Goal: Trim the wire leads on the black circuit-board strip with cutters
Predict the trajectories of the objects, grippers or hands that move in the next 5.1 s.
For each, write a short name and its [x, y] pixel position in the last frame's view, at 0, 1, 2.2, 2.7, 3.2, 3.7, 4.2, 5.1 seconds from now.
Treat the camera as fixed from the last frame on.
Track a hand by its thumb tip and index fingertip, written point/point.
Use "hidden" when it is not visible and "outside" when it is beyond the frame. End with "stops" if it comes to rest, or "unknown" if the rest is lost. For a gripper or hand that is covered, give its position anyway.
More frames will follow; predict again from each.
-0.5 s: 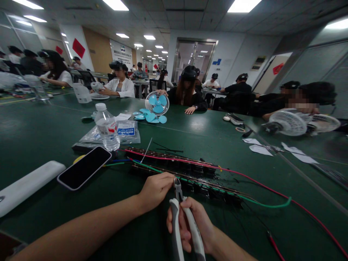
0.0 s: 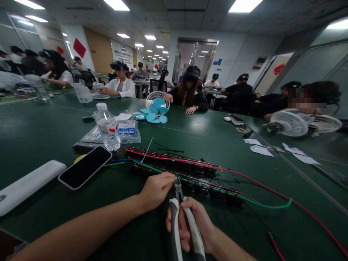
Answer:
right hand: [181, 200]/[169, 215] [181, 201]/[171, 217] [180, 200]/[169, 213] [181, 199]/[172, 217] [182, 200]/[175, 216] [181, 204]/[179, 220] [181, 203]/[176, 217] [180, 203]/[175, 219]

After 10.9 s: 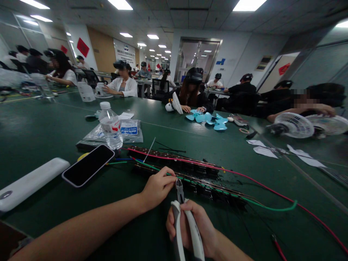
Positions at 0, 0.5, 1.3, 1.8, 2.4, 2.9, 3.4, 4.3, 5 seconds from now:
right hand: [180, 203]/[171, 219] [181, 204]/[171, 218] [181, 204]/[167, 217] [180, 203]/[168, 215] [181, 203]/[171, 219] [181, 203]/[171, 217] [184, 206]/[174, 215] [181, 200]/[175, 218] [181, 201]/[163, 215]

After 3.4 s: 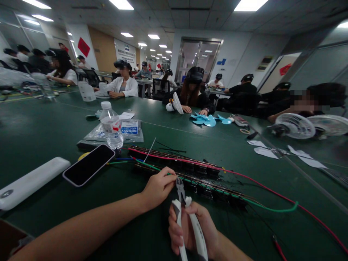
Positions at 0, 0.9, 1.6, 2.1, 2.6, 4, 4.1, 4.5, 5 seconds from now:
right hand: [185, 206]/[175, 215] [182, 200]/[176, 218] [182, 201]/[163, 215] [180, 198]/[165, 215] [182, 199]/[174, 217] [181, 200]/[176, 212] [181, 200]/[175, 213] [180, 200]/[175, 213] [181, 203]/[174, 216]

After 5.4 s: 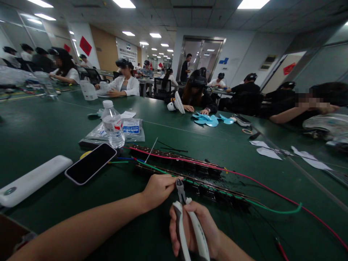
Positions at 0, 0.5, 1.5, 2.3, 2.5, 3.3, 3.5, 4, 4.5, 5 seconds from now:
left hand: [176, 181]/[184, 178] [176, 181]/[184, 179] [178, 182]/[184, 177] [175, 181]/[183, 178] [175, 182]/[183, 179] [175, 182]/[179, 187] [175, 182]/[177, 188] [175, 182]/[178, 187] stops
right hand: [184, 205]/[174, 216] [186, 203]/[173, 214] [180, 205]/[174, 223] [181, 202]/[165, 222] [180, 200]/[166, 220] [180, 200]/[166, 219] [180, 200]/[164, 220] [179, 199]/[167, 221] stops

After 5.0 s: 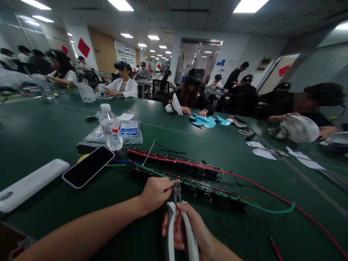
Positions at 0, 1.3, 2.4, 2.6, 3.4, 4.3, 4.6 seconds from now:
left hand: [174, 184]/[177, 188] [173, 183]/[176, 190] [172, 184]/[173, 193] stops

